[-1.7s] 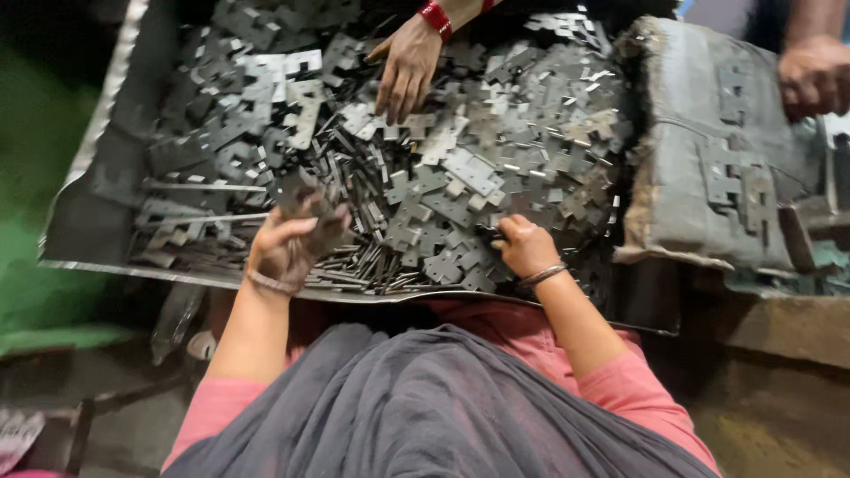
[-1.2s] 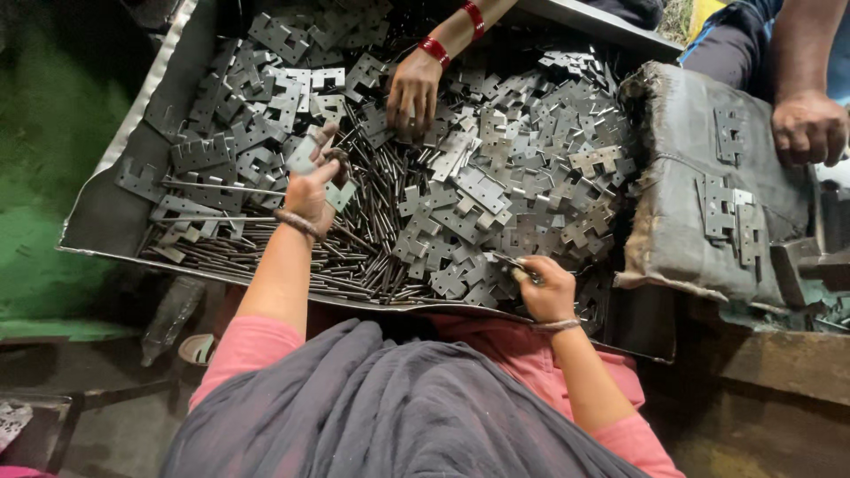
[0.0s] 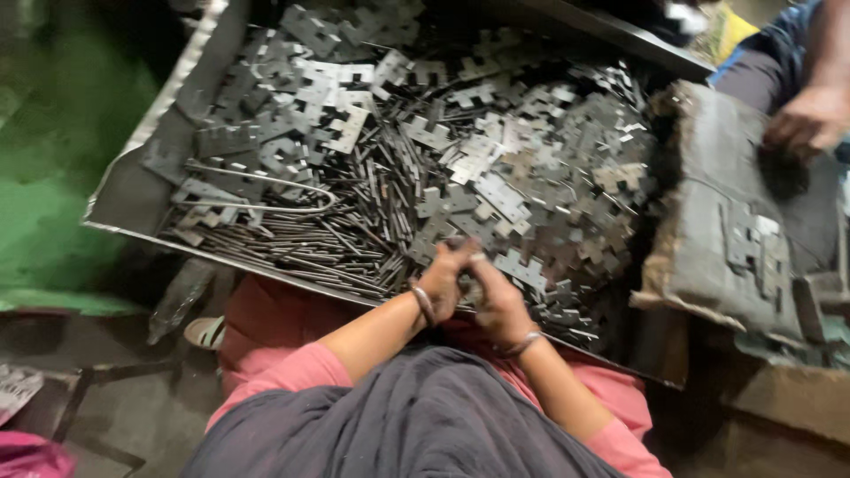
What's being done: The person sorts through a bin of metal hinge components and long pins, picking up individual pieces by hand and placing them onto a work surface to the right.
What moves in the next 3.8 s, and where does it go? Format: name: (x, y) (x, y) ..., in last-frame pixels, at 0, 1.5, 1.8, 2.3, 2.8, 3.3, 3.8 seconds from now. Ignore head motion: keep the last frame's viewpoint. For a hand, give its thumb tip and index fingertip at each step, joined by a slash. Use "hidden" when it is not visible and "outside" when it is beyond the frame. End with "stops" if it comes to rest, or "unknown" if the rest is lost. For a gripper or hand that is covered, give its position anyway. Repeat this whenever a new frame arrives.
notched steel hinge leaf: hidden (381, 227) (353, 171) (383, 231) (421, 240) (475, 232) (519, 254)
notched steel hinge leaf: hidden (505, 195) (506, 190) (530, 257) (514, 277) (496, 238) (530, 247)
left hand: (470, 234)/(475, 245) (370, 230)/(370, 209) (359, 204)/(361, 145) (384, 231)/(385, 229) (439, 244)/(454, 227) (471, 228)/(476, 212) (246, 195)/(213, 160)
right hand: (480, 287)/(473, 258) (504, 234)/(513, 198) (522, 229)/(511, 214) (560, 259)/(562, 249) (521, 273)/(518, 255) (497, 267)/(491, 226) (541, 261)/(529, 234)

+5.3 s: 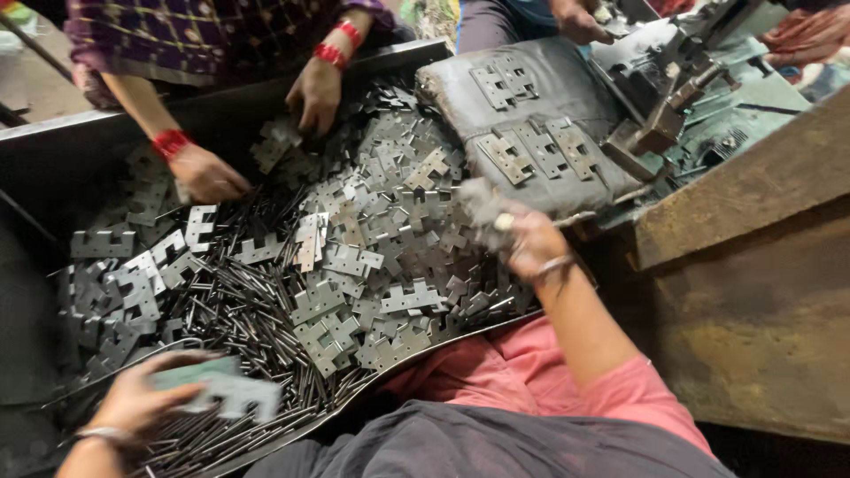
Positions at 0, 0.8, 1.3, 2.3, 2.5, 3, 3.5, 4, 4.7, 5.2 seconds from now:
notched steel hinge leaf: (223, 390) (146, 290) (220, 272) (285, 311) (315, 283) (574, 121) hidden hidden hidden hidden
notched steel hinge leaf: hidden hidden (381, 218) (304, 291) (330, 275) (588, 125) hidden hidden hidden hidden
notched steel hinge leaf: hidden hidden hidden hidden hidden hidden (152, 317) (271, 290) (297, 295) (315, 281)
notched steel hinge leaf: hidden hidden hidden hidden hidden hidden hidden (366, 246) (344, 248) (331, 283)
left hand: (198, 386)/(206, 361) (158, 309)/(128, 304) (228, 261)/(211, 272) (255, 303)/(293, 279) (318, 298)/(316, 284) (301, 362)/(295, 348) (176, 311)/(147, 276) (265, 297)/(261, 297) (284, 274)/(291, 260) (253, 319)/(241, 316)
right hand: (501, 220)/(488, 217) (331, 253)/(315, 221) (394, 238)/(377, 214) (333, 325)/(293, 294) (351, 299)/(331, 268) (569, 125)/(569, 96) (344, 257)/(340, 224) (364, 244)/(364, 239) (355, 254)/(344, 196) (345, 287)/(326, 272)

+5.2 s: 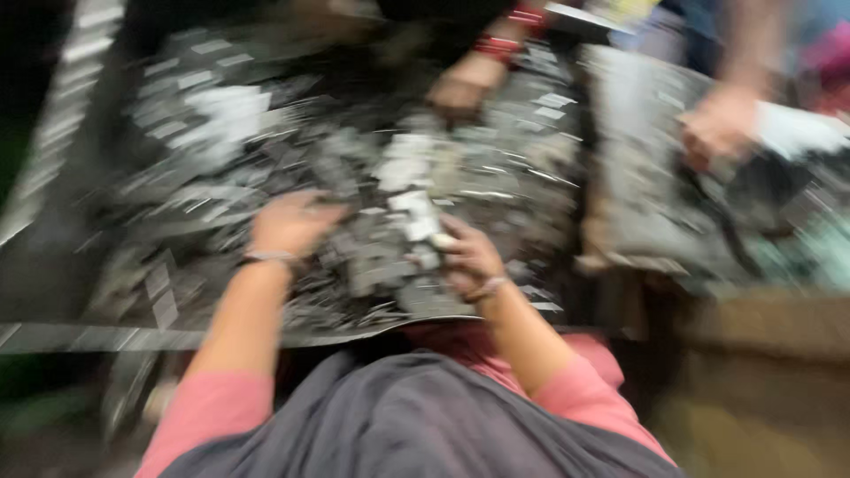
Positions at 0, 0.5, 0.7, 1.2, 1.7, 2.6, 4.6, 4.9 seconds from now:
U-shaped metal rod: (205, 179) (205, 179) (205, 179) (205, 179) (205, 179) (205, 179) (205, 179) (263, 185)
notched steel hinge leaf: (414, 219) (517, 256) (602, 258) (500, 236) (447, 234) (427, 226) (656, 157) hidden
notched steel hinge leaf: (428, 228) (532, 262) (615, 263) (516, 235) (468, 235) (484, 236) (666, 165) hidden
left hand: (334, 220)/(320, 210) (234, 227)/(228, 208) (246, 212)/(238, 200) (443, 248)/(456, 226) (414, 208)/(442, 217) (448, 251)/(450, 214) (220, 281)/(201, 254) (238, 225)/(223, 209)
right hand: (440, 240)/(426, 216) (544, 274)/(528, 251) (622, 280)/(615, 253) (516, 256)/(523, 223) (493, 269)/(485, 245) (482, 253)/(489, 229) (656, 189)/(664, 165) (529, 189)/(526, 165)

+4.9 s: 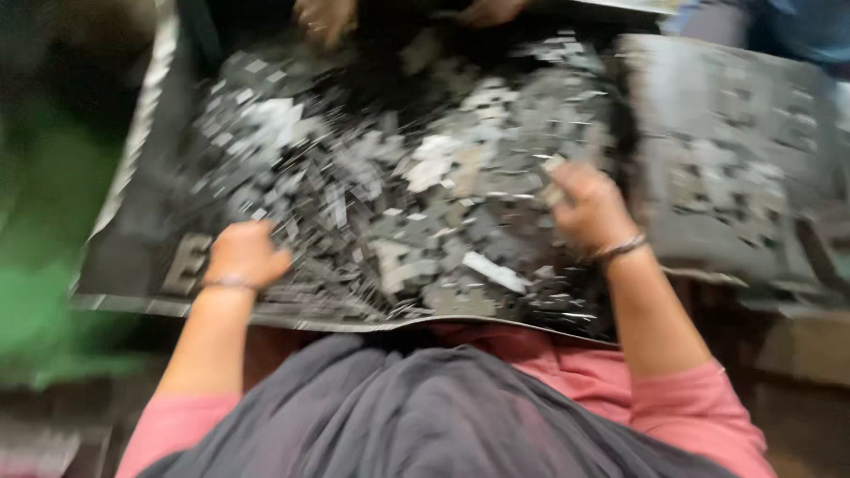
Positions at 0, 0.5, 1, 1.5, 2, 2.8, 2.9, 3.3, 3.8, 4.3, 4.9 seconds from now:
U-shaped metal rod: (396, 269) (403, 255) (408, 245) (421, 231) (414, 189) (143, 110) (135, 106) (148, 146) (291, 249) (135, 208) (230, 236)
notched steel hinge leaf: hidden (342, 239) (304, 244) (345, 271) (256, 255) (210, 227) (204, 230) (209, 228) (219, 220) (212, 226) (223, 236)
left hand: (282, 252)/(269, 238) (356, 240)/(349, 235) (312, 233)/(313, 237) (361, 283)/(343, 274) (262, 257)/(261, 251) (215, 241)/(182, 210) (213, 239)/(174, 206) (219, 241)/(185, 208) (230, 233)/(196, 201) (231, 243)/(182, 204) (235, 247)/(196, 215)
right hand: (556, 199)/(551, 175) (392, 278)/(403, 210) (461, 213)/(449, 202) (474, 235)/(480, 184) (485, 212)/(487, 186) (263, 130)/(275, 91) (254, 129)/(261, 92) (284, 156)/(270, 104) (449, 257)/(412, 206) (297, 203)/(292, 159) (407, 219)/(372, 180)

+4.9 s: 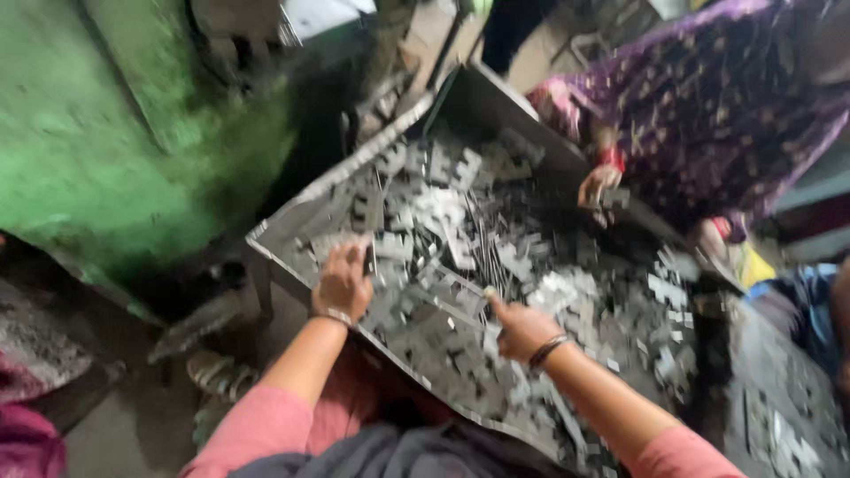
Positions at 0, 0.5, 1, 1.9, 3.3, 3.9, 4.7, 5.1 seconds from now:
U-shaped metal rod: (454, 292) (517, 282) (528, 268) (549, 242) (575, 412) (502, 366) (371, 282) (371, 282)
notched steel hinge leaf: (369, 258) (377, 275) (360, 260) (350, 252) (380, 263) (415, 285) (461, 315) (504, 292)
left hand: (365, 270)/(369, 231) (376, 283)/(381, 251) (367, 271)/(365, 234) (350, 263)/(350, 232) (381, 271)/(383, 249) (439, 349)/(442, 330) (458, 318)/(456, 306) (498, 296)/(489, 284)
right hand: (507, 338)/(495, 288) (521, 329)/(545, 293) (387, 276)/(382, 264) (550, 302)/(559, 257) (589, 379)/(610, 350) (354, 337)/(363, 288) (535, 388)/(558, 365) (544, 392)/(555, 370)

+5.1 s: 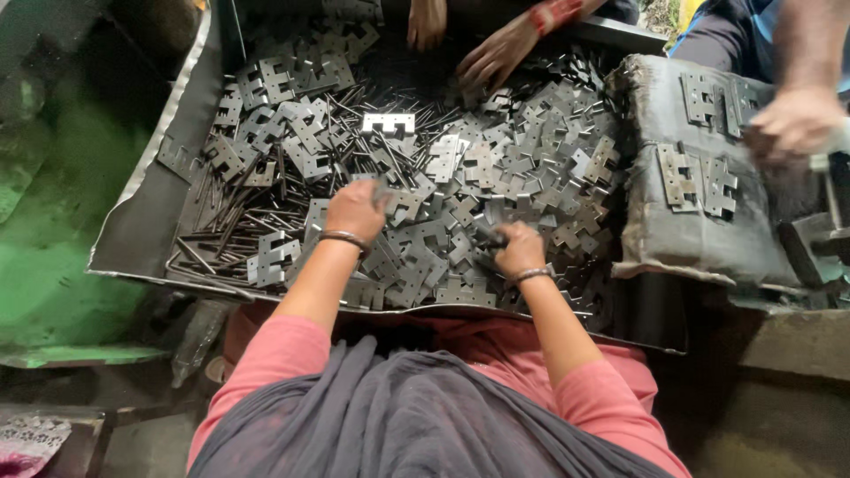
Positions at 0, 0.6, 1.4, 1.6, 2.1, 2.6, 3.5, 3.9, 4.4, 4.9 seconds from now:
notched steel hinge leaf: (376, 194) (416, 230) (475, 281) (514, 261) (710, 190) (705, 200) hidden hidden hidden hidden
notched steel hinge leaf: (491, 234) (513, 265) (484, 288) (531, 258) (722, 194) (718, 201) hidden hidden hidden hidden
notched steel hinge leaf: hidden hidden hidden hidden hidden (377, 177) (405, 200) (465, 252) (714, 214) (700, 220)
notched steel hinge leaf: hidden hidden hidden hidden hidden hidden (530, 228) (478, 268) (726, 219) (714, 221)
left hand: (387, 197)/(375, 190) (434, 195)/(438, 191) (464, 241)/(487, 254) (479, 251)/(462, 244) (417, 221)/(403, 215) (382, 173)/(381, 173) (414, 177)/(424, 175) (474, 247)/(464, 240) (393, 258)/(389, 242) (387, 192)/(387, 177)
right hand: (495, 249)/(495, 224) (509, 265)/(500, 251) (479, 290)/(481, 250) (531, 278)/(530, 244) (694, 211)/(718, 174) (491, 253)/(488, 230) (535, 232)/(541, 209) (474, 276)/(471, 250) (693, 219)/(720, 189) (510, 241)/(506, 205)

